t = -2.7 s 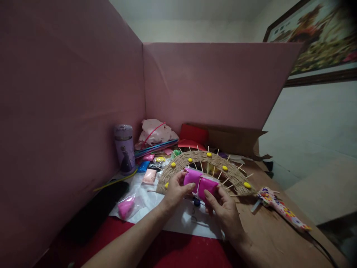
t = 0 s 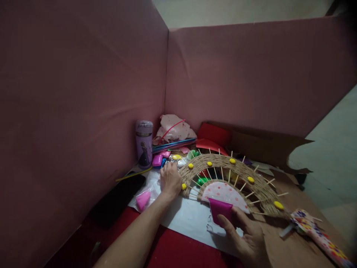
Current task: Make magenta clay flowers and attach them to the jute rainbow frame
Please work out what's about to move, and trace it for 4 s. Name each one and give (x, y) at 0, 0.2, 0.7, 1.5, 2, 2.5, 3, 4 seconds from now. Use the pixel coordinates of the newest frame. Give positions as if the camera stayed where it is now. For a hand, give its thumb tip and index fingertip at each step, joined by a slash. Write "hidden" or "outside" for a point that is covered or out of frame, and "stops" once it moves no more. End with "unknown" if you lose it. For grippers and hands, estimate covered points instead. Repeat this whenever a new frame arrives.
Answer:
dark magenta clay packet: (220, 211) (221, 210) (219, 210) (219, 201) (180, 161) (172, 163) (164, 166) (164, 166)
left hand: (175, 169)/(179, 164) (175, 170)/(179, 166) (176, 170)/(179, 166) (214, 194)/(216, 181) (179, 160)/(179, 153) (164, 159)/(165, 157) (171, 155)/(170, 155) (168, 146)/(172, 144)
right hand: (221, 217)/(221, 215) (221, 216)/(221, 214) (220, 216)/(220, 215) (219, 209)/(216, 200) (221, 209)/(217, 205) (220, 213)/(216, 215) (221, 215)/(215, 217) (216, 215)/(211, 217)

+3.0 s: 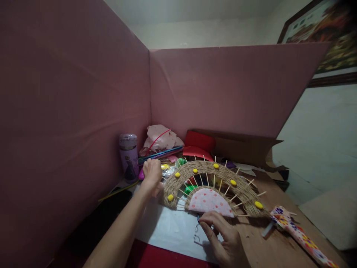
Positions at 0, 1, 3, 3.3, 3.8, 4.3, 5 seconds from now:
flat light pink clay packet: (172, 159) (172, 159) hidden (177, 143) (215, 192) (203, 193) (195, 193)
small bagged pink clay lump: hidden hidden hidden (170, 150) (206, 210) (207, 214) (202, 225)
left hand: (158, 166)/(158, 167) (155, 157)/(159, 155) (172, 147)/(173, 146) (174, 143)/(174, 139) (211, 194)/(206, 188) (208, 204)/(208, 199) (194, 193)/(200, 198)
right hand: (204, 225)/(200, 227) (201, 225)/(197, 228) (199, 224)/(196, 229) (203, 221)/(199, 225) (219, 201)/(214, 205) (219, 200)/(215, 202) (208, 212)/(207, 210)

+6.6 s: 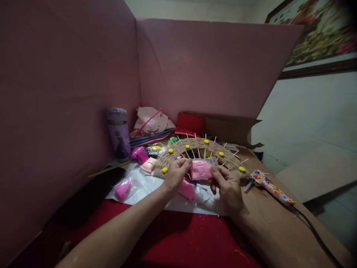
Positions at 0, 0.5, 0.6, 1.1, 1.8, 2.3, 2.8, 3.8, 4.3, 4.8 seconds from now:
flat light pink clay packet: (201, 170) (207, 166) (207, 167) (205, 169) (214, 160) (205, 167) (192, 183) (195, 184) (200, 183) (198, 184)
small bagged pink clay lump: (187, 190) (192, 192) (191, 193) (197, 194) (193, 184) (181, 166) (179, 166) (187, 169) stops
left hand: (193, 159)/(192, 170) (191, 200)/(196, 190) (189, 199)/(198, 190) (193, 199)/(197, 193) (196, 181)/(200, 177) (191, 165)/(186, 161) (183, 151)/(186, 159) (190, 154)/(198, 164) (199, 184)/(203, 171) (193, 163)/(196, 167)
right hand: (211, 167)/(211, 177) (220, 164)/(217, 174) (219, 164)/(217, 175) (216, 166)/(215, 175) (225, 163)/(222, 171) (218, 164)/(216, 174) (201, 173)/(206, 186) (203, 171)/(207, 183) (207, 168)/(208, 177) (206, 169)/(209, 179)

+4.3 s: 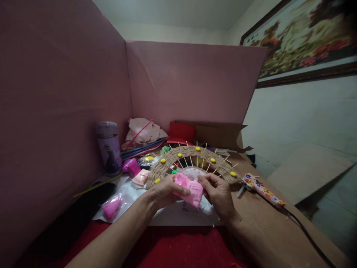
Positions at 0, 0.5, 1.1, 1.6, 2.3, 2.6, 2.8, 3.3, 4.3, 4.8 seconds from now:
dark magenta clay packet: (134, 169) (134, 169) (134, 169) (134, 169) (135, 167) (136, 158) (146, 155) (190, 190) (210, 176) (211, 174)
flat light pink clay packet: (193, 194) (191, 194) (191, 192) (190, 193) (186, 199) (185, 203) (177, 204) (141, 163) stops
small bagged pink clay lump: (181, 182) (180, 182) (177, 183) (146, 155) (131, 158) (132, 151) (132, 148) (169, 174) (130, 175) (136, 176)
left hand: (191, 194)/(195, 180) (185, 173)/(188, 176) (187, 174)/(189, 175) (157, 150)/(155, 155) (134, 159)/(131, 160) (132, 155)/(133, 146) (140, 148)/(140, 140) (187, 176)/(187, 166) (155, 159)/(156, 158) (199, 216)/(184, 198)
right hand: (198, 176)/(200, 186) (197, 177)/(202, 188) (198, 177)/(200, 185) (198, 178)/(200, 186) (193, 183)/(196, 192) (191, 186)/(194, 195) (187, 190)/(185, 196) (187, 193)/(187, 190) (206, 175)/(204, 170) (206, 176)/(207, 173)

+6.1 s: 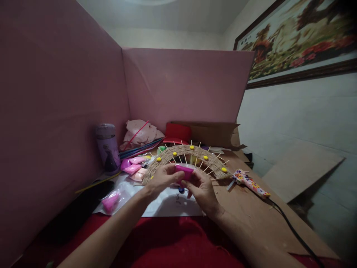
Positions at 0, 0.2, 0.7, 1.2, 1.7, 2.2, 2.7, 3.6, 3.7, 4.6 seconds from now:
dark magenta clay packet: (184, 173) (179, 174) (176, 178) (174, 180) (174, 182) (175, 182) stops
left hand: (185, 172)/(187, 170) (184, 176)/(185, 176) (185, 181)/(185, 182) (183, 179)/(180, 180) (181, 179)/(181, 183) (180, 178)/(176, 185) (180, 175)/(177, 183) (182, 179)/(181, 182) stops
right hand: (182, 180)/(181, 171) (182, 181)/(181, 179) (185, 175)/(184, 186) (181, 181)/(180, 186) (180, 184)/(179, 187) (181, 185)/(180, 188) stops

